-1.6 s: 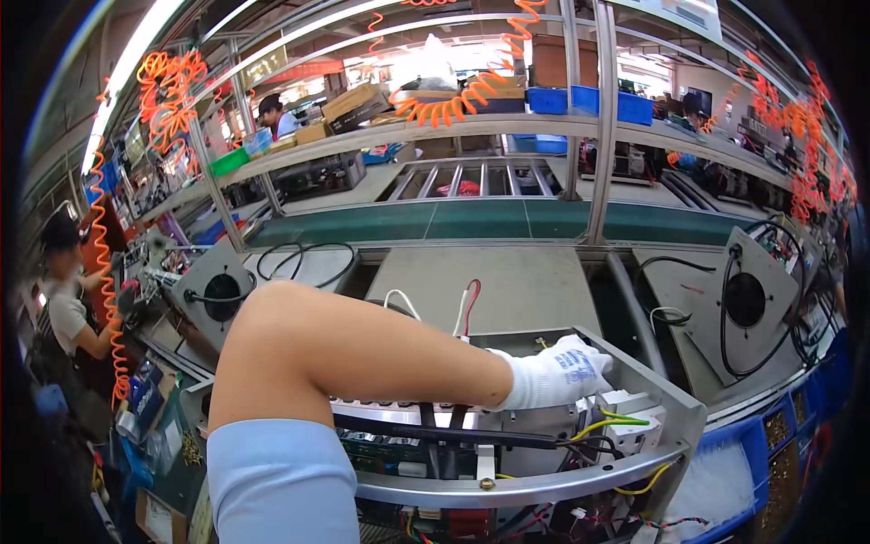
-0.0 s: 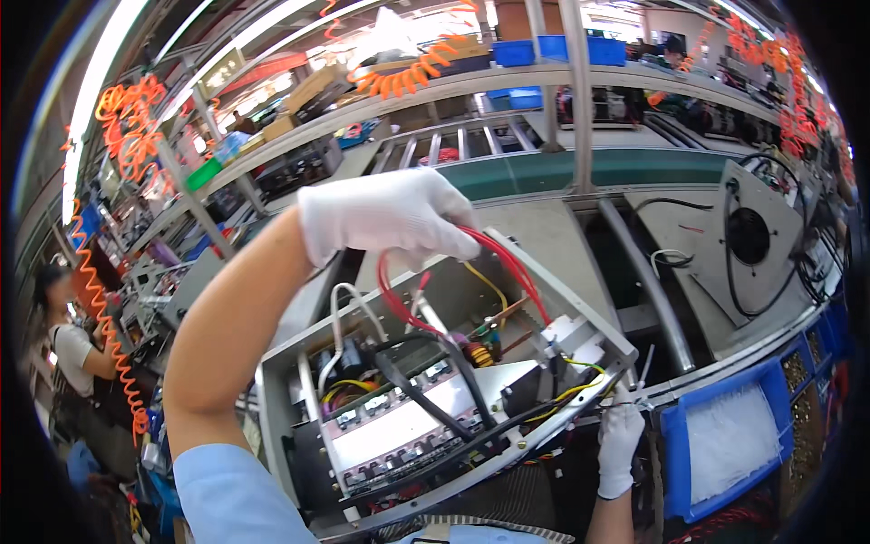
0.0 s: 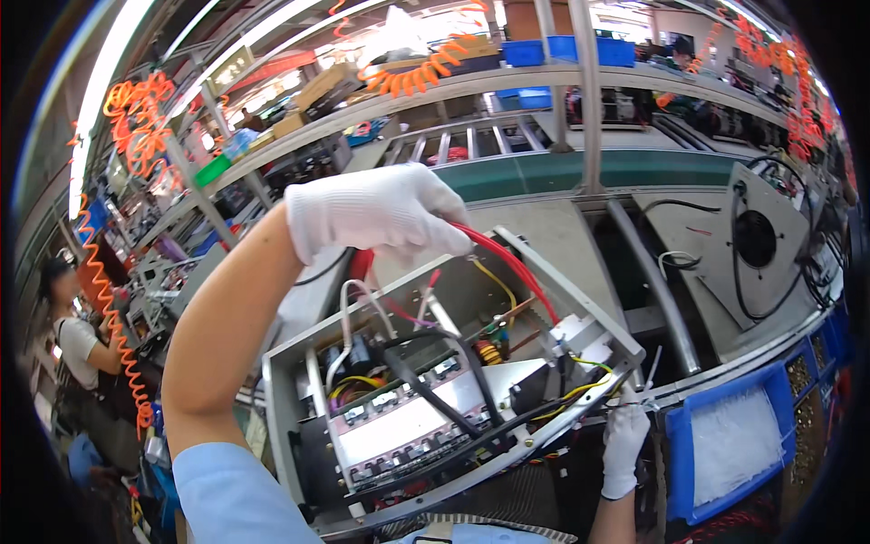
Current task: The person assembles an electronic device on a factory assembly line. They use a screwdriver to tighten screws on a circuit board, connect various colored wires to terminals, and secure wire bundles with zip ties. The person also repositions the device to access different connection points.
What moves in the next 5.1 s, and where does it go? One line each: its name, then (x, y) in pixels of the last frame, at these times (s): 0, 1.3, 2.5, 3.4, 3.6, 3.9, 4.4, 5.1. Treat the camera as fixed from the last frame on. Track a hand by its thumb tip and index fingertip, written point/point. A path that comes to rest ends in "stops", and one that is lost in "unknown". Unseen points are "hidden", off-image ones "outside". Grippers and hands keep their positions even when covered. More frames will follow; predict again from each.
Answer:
open grey metal device chassis: (443, 385) (432, 394) (366, 278) (379, 257) (378, 267) (396, 304) (399, 313) (404, 298)
bunch of white zip ties: (642, 393) hidden (587, 274) (502, 230) (509, 278) (541, 277) (528, 293) (526, 297)
red wires with purple tips: (489, 245) (440, 302) hidden hidden hidden hidden hidden hidden
left hand: (462, 242)/(460, 244) (408, 511)/(405, 497) (255, 383)/(245, 368) (246, 311)/(247, 311) (240, 320)/(242, 315) (320, 381)/(306, 357) (416, 313)/(411, 304) (417, 288)/(411, 278)
right hand: (620, 400)/(618, 380) (563, 435)/(557, 433) (566, 279)/(558, 264) (515, 236)/(524, 232) (527, 283)/(541, 270) (556, 294)/(576, 282) (535, 304)/(552, 297) (532, 305)/(550, 300)

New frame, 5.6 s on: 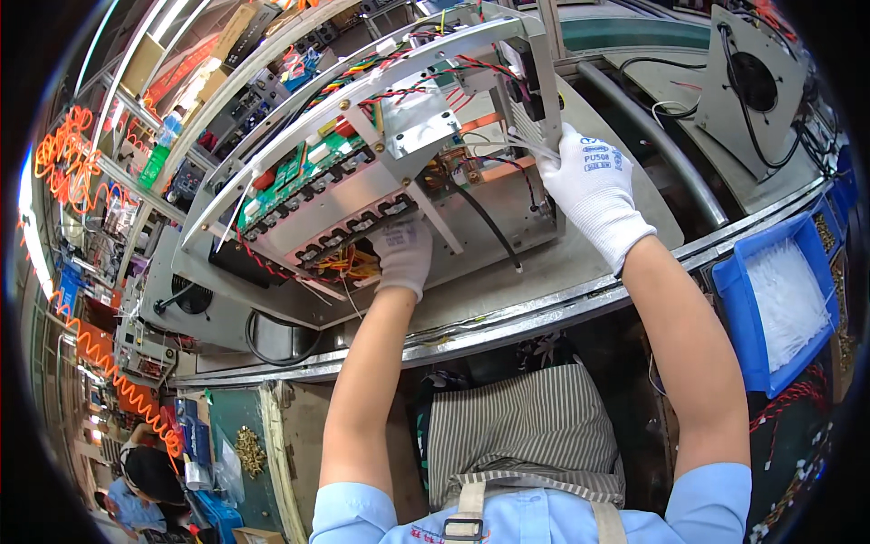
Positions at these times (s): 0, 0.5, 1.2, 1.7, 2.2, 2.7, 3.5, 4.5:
bunch of white zip ties: (534, 148) (577, 278) (452, 270) (457, 264) (449, 266) (449, 267) (446, 268) (443, 260)
red wires with purple tips: hidden (428, 242) (437, 263) stops
left hand: (410, 221)/(405, 214) (438, 267)/(438, 253) (407, 269)/(411, 277) (377, 266)/(379, 258) (363, 266)/(363, 256) (367, 279)/(362, 266) (365, 264)/(357, 262) (406, 284)/(393, 272)
right hand: (544, 157)/(562, 148) (540, 292)/(525, 284) (431, 295)/(435, 299) (434, 288)/(443, 296) (432, 288)/(441, 297) (433, 286)/(441, 297) (432, 289)/(437, 297) (429, 286)/(432, 289)

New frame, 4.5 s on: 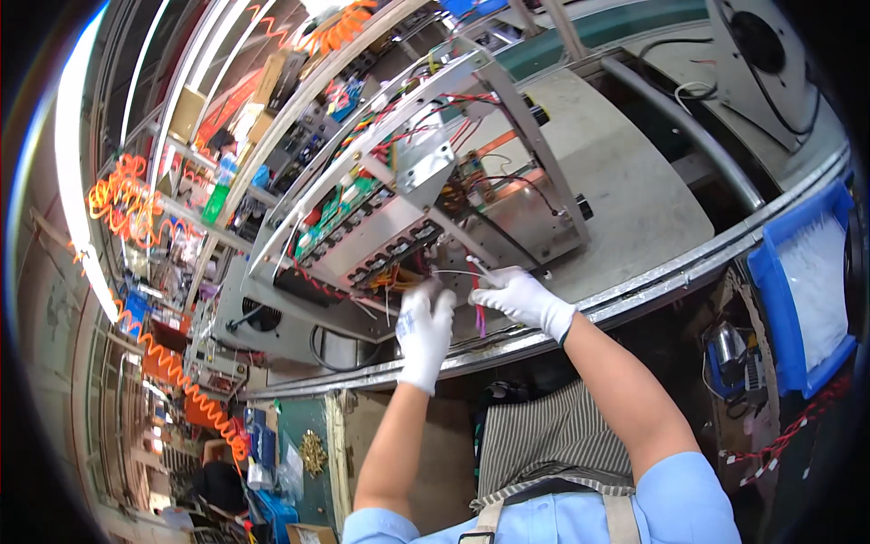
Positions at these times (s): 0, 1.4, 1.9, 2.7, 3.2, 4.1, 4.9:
red wires with purple tips: (474, 282) (474, 282) (474, 282) (465, 269) (419, 274) (420, 270) (415, 266)
left hand: (453, 297)/(442, 287) (418, 275)/(421, 279) (419, 282)/(421, 279) (489, 318)/(481, 320) (417, 281)/(416, 283) stops

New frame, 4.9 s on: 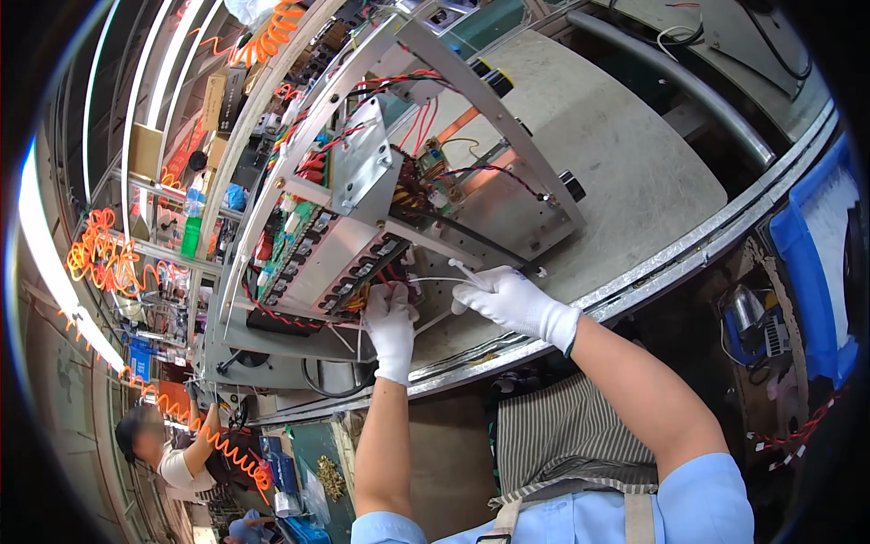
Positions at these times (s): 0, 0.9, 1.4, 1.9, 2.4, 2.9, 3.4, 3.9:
bunch of white zip ties: (474, 277) (479, 275) (481, 275) (482, 280) (490, 276) (460, 345) (421, 415) (458, 422)
left hand: (402, 287)/(401, 291) (401, 290)/(398, 291) (400, 292)/(399, 291) (405, 297)/(403, 298) (416, 292)/(411, 296) (469, 343)/(459, 302) (404, 402)/(440, 385) (464, 419)/(501, 400)
right hand: (454, 295)/(462, 311) (456, 292)/(464, 311) (458, 293)/(463, 311) (458, 295)/(465, 313) (464, 292)/(469, 309) (472, 365)/(475, 359) (522, 434)/(527, 450) (563, 330)/(552, 315)

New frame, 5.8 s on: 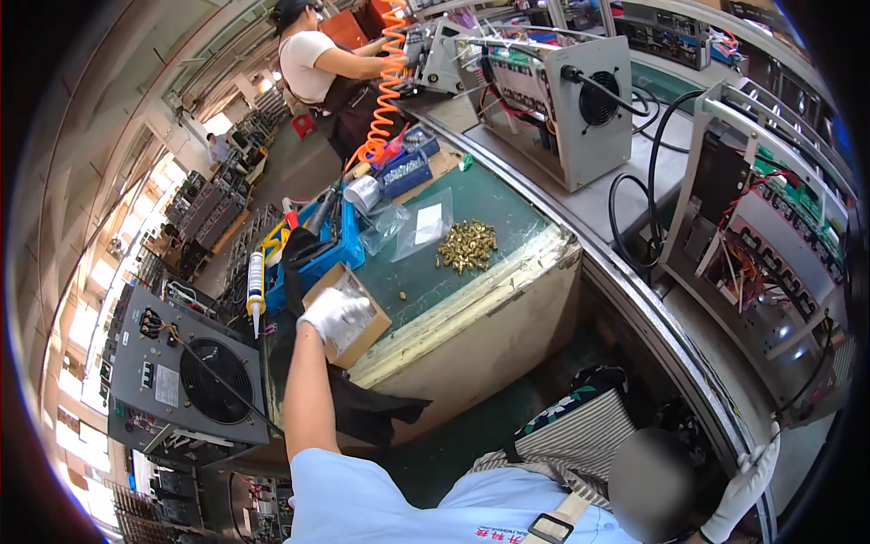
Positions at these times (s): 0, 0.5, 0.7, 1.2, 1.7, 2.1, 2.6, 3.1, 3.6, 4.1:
bunch of white zip ties: hidden hidden (609, 361) (763, 406) (774, 399) (787, 386) (791, 398) (778, 377) (761, 402) (741, 399)
single white zip tie: hidden hidden hidden (775, 444) (781, 449) (777, 459) (796, 446) (789, 468) (768, 468) (741, 459)
twisted red, blue and black wire: hidden hidden hidden (799, 391) (796, 388) (800, 390) (811, 384) (796, 376) (790, 402) (777, 393)
left hand: (356, 308)/(354, 311) (329, 276)/(327, 275) (595, 351)/(591, 347) (758, 449)/(764, 438) (775, 434)/(779, 436) (788, 417)/(785, 423) (799, 418)/(792, 436) (792, 400)/(791, 415) (764, 437)/(762, 444) (743, 433)/(739, 438)
right hand: (774, 446)/(780, 424) (760, 466)/(780, 441) (730, 429)/(746, 407) (767, 457)/(758, 445) (772, 458)/(774, 441) (767, 460)/(762, 451) (780, 461)/(771, 450) (779, 458)/(766, 446) (746, 459)/(739, 459) (733, 456)/(720, 446)

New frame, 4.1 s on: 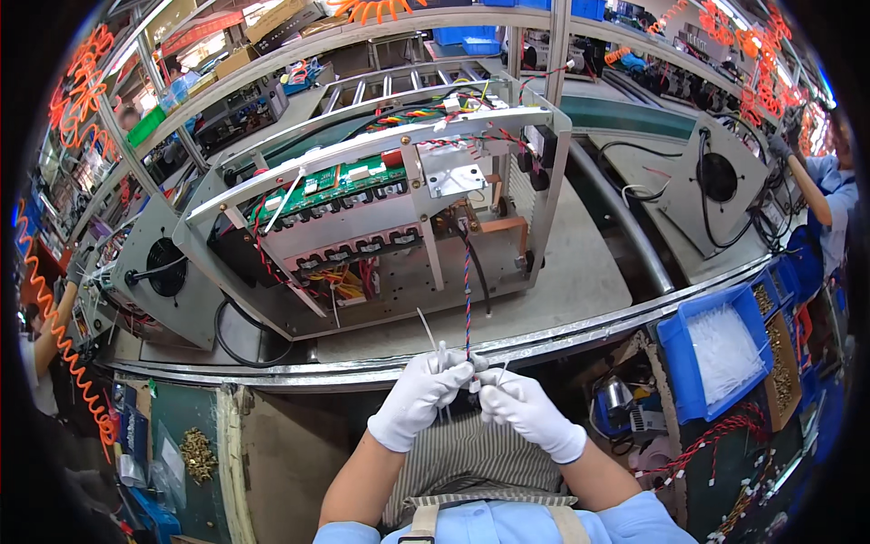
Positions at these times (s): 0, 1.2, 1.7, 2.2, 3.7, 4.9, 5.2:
bunch of white zip ties: (438, 352) (361, 325) (385, 334) (388, 335) (417, 366) (426, 329) (421, 331)
single white zip tie: (502, 373) (485, 303) (495, 323) (491, 323) (482, 329) hidden hidden
twisted red, blue and black wire: (468, 306) (432, 291) (442, 292) (443, 293) (470, 283) (466, 275) (468, 275)
left hand: (471, 366)/(481, 365) (410, 356)/(405, 352) (430, 371)/(414, 365) (434, 371)/(416, 367) (446, 366)/(444, 361) (476, 351)/(456, 304) (469, 353)/(449, 306)
right hand: (487, 385)/(471, 389) (486, 295)/(457, 300) (481, 324)/(451, 331) (476, 325)/(444, 336) (456, 338)/(452, 319) stops

